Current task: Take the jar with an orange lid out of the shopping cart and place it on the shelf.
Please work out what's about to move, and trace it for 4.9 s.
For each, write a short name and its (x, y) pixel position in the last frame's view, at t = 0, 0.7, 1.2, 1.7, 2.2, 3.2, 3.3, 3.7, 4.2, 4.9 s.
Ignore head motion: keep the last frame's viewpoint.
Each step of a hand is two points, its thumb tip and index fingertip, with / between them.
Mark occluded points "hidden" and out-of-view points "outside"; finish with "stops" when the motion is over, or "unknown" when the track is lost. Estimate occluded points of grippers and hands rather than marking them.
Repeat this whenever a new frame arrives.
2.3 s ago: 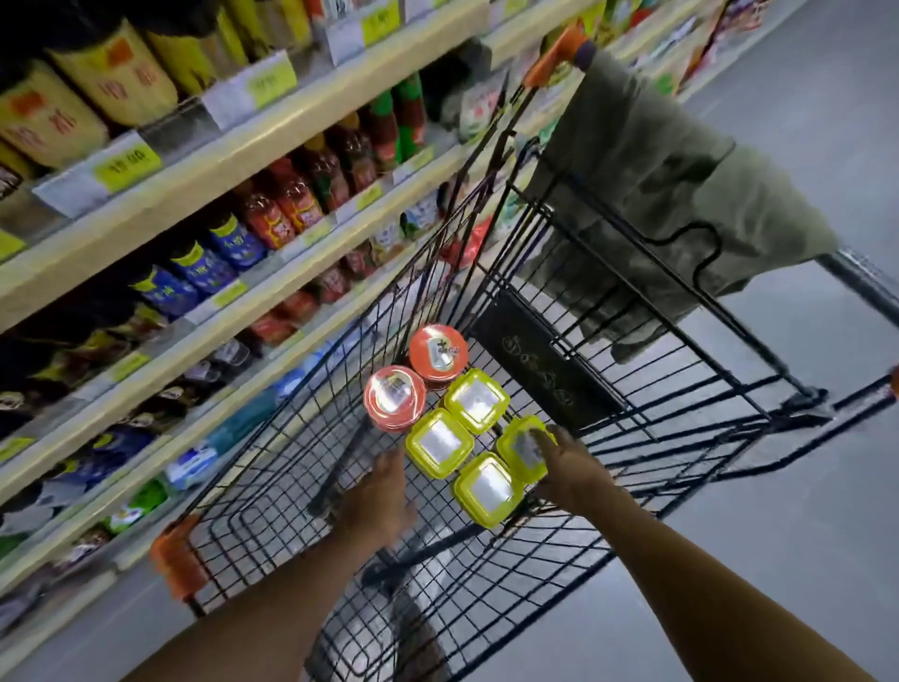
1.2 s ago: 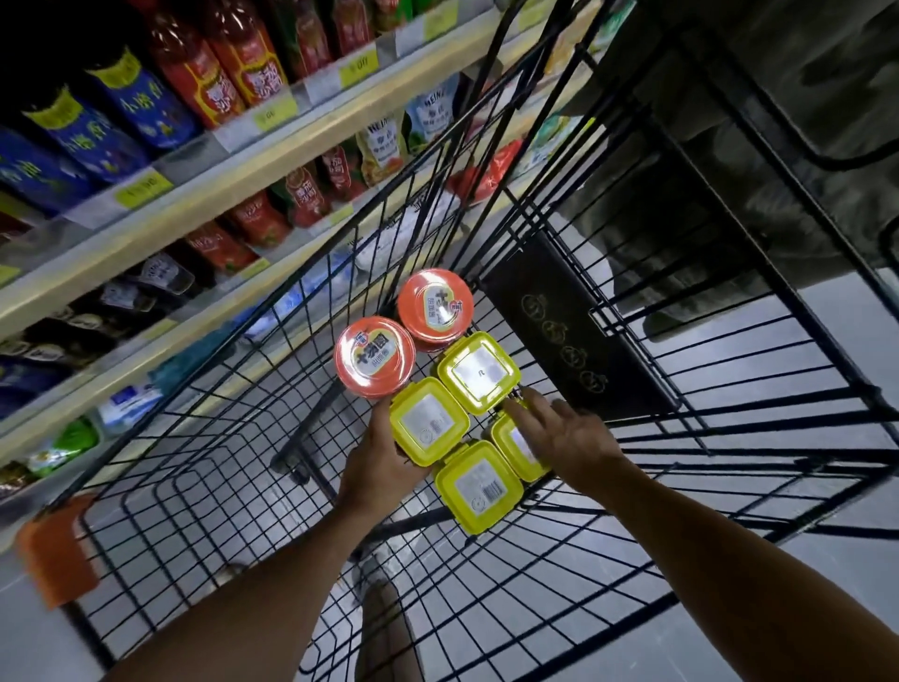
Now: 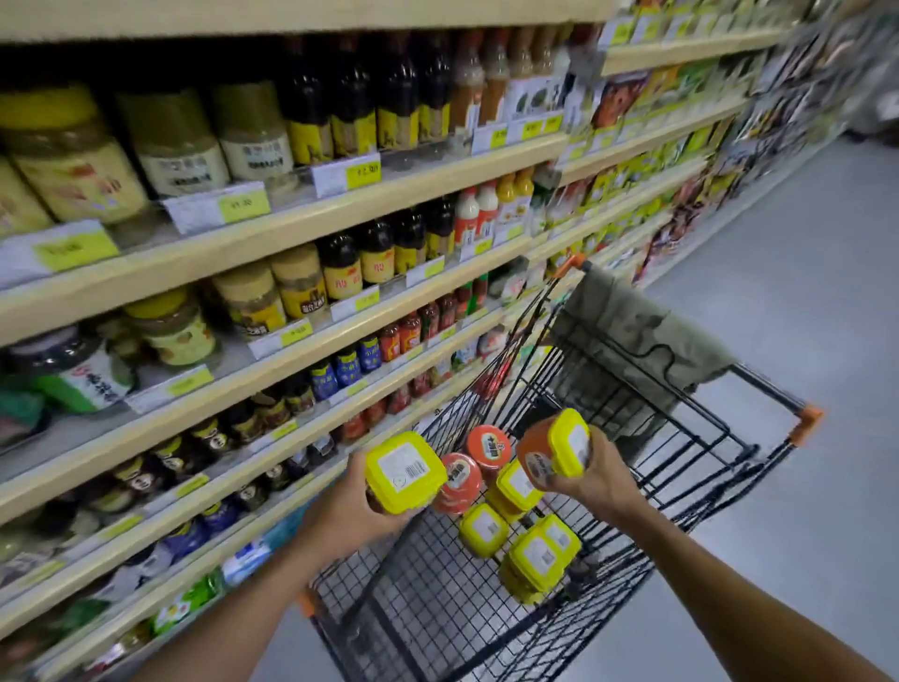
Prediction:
orange tub with yellow lid: (405, 475) (271, 467) outside hidden hidden hidden hidden hidden hidden hidden
orange tub with yellow lid: (555, 449) (557, 422) outside hidden hidden hidden hidden hidden hidden hidden
left hand: (418, 516)/(382, 459) (277, 533)/(228, 419) outside unknown
right hand: (542, 489)/(565, 446) (544, 455)/(574, 329) outside/(392, 386) unknown

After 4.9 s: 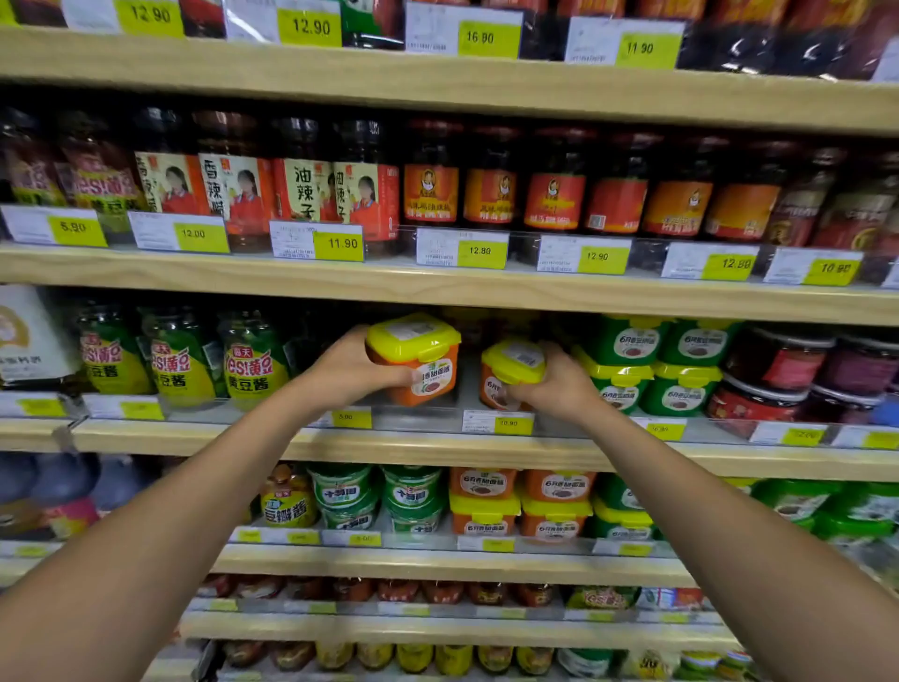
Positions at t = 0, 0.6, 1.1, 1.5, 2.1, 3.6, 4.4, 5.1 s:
orange tub with yellow lid: (416, 357) (431, 368) (433, 372) (430, 371) (435, 370) (466, 350) (485, 349) hidden
orange tub with yellow lid: (511, 373) (506, 374) (514, 368) (509, 359) (513, 350) (516, 349) (548, 349) hidden
left hand: (415, 379)/(407, 346) (437, 381)/(433, 352) (426, 392)/(428, 352) (420, 378)/(429, 342) (426, 375)/(431, 342) (456, 353)/(465, 319) (611, 501)/(605, 434) outside
right hand: (502, 394)/(530, 354) (500, 391)/(523, 347) (539, 385)/(522, 349) (508, 380)/(512, 340) (503, 381)/(514, 332) (504, 381)/(519, 335) (662, 490)/(677, 416) outside

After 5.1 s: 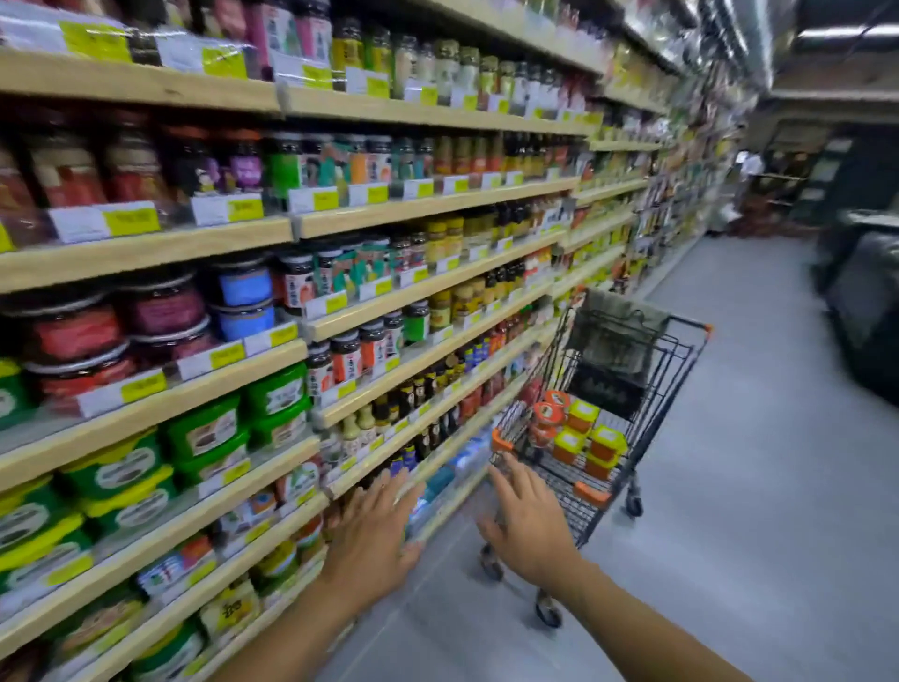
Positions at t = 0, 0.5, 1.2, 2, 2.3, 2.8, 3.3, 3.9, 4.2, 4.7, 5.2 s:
orange tub with yellow lid: (582, 415) (582, 415) (582, 415) (582, 415) (582, 415) (582, 415) (580, 412) (572, 396) (560, 376) (542, 335) (534, 337)
orange tub with yellow lid: (607, 444) (607, 444) (607, 444) (607, 444) (607, 444) (607, 444) (595, 442) (599, 420) (607, 381) (607, 326) (602, 305)
left hand: (425, 535)/(420, 472) (554, 464)/(554, 426) (570, 405)/(576, 396) (589, 397)/(580, 393) (591, 408)/(574, 396) (591, 418)/(564, 398) (590, 417)/(567, 395) (583, 401)/(561, 378) (572, 382)/(549, 359) (561, 340)/(526, 318) (560, 344)/(509, 321)
right hand: (476, 513)/(491, 466) (604, 456)/(625, 439) (624, 402)/(635, 390) (622, 412)/(613, 407) (618, 427)/(597, 412) (603, 436)/(582, 420) (604, 441)/(582, 423) (607, 425)/(602, 409) (603, 383)/(612, 384) (603, 339)/(607, 327) (598, 319)/(592, 297)

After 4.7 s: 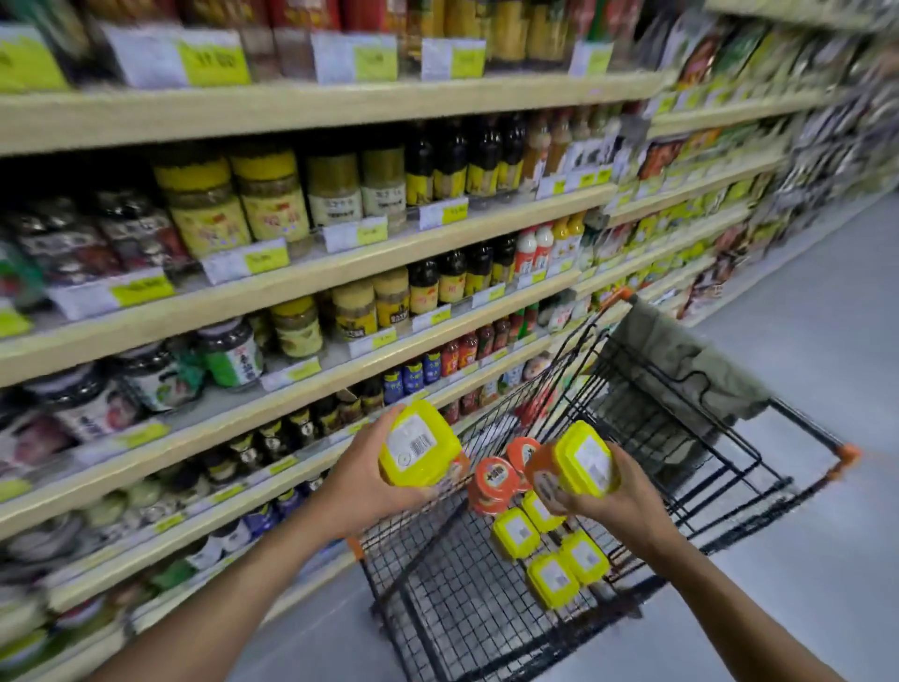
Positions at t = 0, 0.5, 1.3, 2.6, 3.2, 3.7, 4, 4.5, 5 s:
orange tub with yellow lid: (423, 449) (243, 582) hidden hidden hidden hidden hidden hidden hidden
orange tub with yellow lid: (573, 465) (508, 499) hidden hidden hidden hidden hidden hidden hidden
left hand: (440, 490)/(404, 399) (275, 655)/(193, 510) unknown
right hand: (550, 500)/(580, 459) (496, 519)/(514, 433) unknown

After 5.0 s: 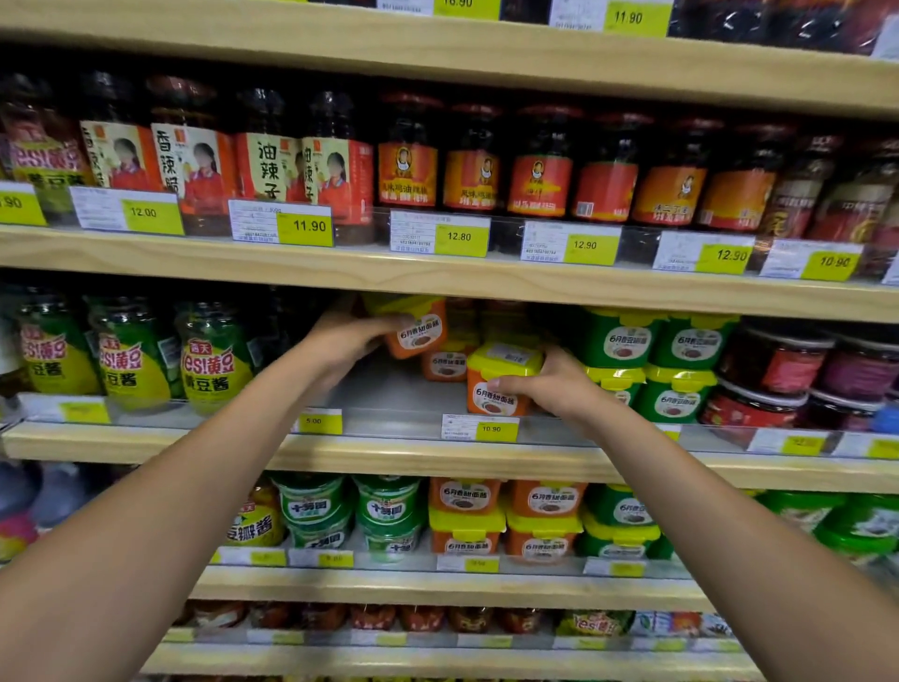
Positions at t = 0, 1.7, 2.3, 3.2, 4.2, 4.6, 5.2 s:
orange tub with yellow lid: (409, 322) (519, 314) stops
orange tub with yellow lid: (503, 378) (503, 377) (469, 359) (454, 310) (451, 320) stops
left hand: (419, 333)/(399, 291) (496, 312)/(488, 309) (451, 393)/(451, 345) (452, 317)/(438, 296) (445, 351)/(433, 321) (456, 403)/(437, 343) outside/(872, 589)
right hand: (488, 387)/(512, 360) (492, 397)/(532, 352) (455, 387)/(476, 346) (482, 366)/(484, 353) (497, 358)/(505, 366) (520, 407)/(523, 368) outside

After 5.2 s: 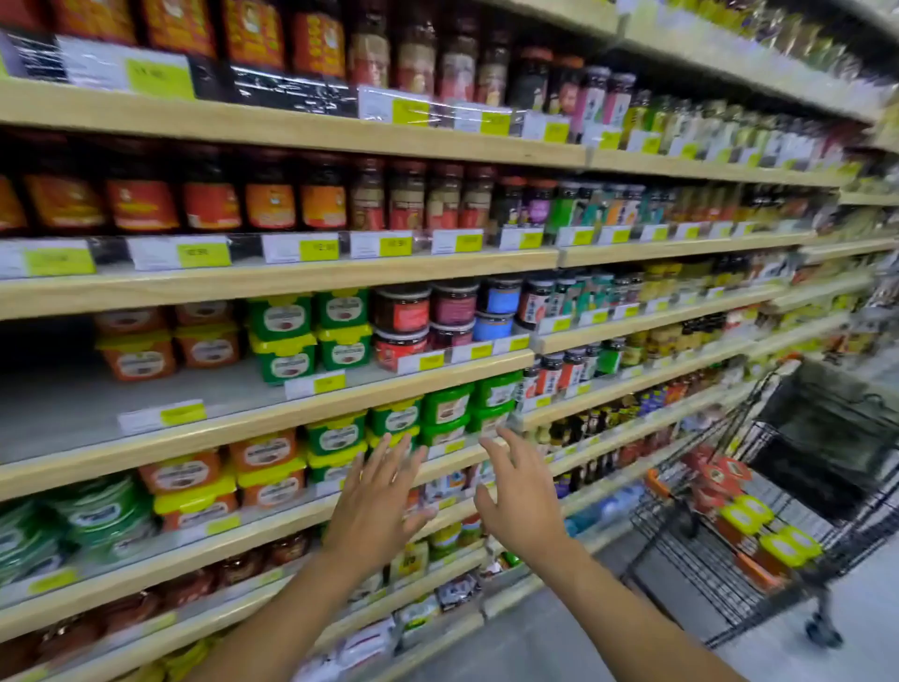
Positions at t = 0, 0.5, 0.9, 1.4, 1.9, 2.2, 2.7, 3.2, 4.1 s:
orange tub with yellow lid: (780, 554) (780, 554) (780, 554) (780, 554) (780, 554) (780, 554) (780, 554) (788, 556) (770, 533)
left hand: (437, 504)/(423, 442) (738, 591)/(719, 517) (808, 587)/(792, 528) (792, 512)/(785, 484) (784, 502)/(775, 480) (786, 505)/(771, 489) (789, 540)/(768, 524) (804, 562)/(765, 526) (786, 537)/(748, 505)
right hand: (479, 480)/(482, 440) (795, 591)/(807, 544) (876, 594)/outside (860, 518)/(889, 509) (842, 497)/(852, 489) (848, 500)/(848, 498) (819, 535)/(801, 513) (806, 534)/(780, 514) (813, 528)/(808, 519)

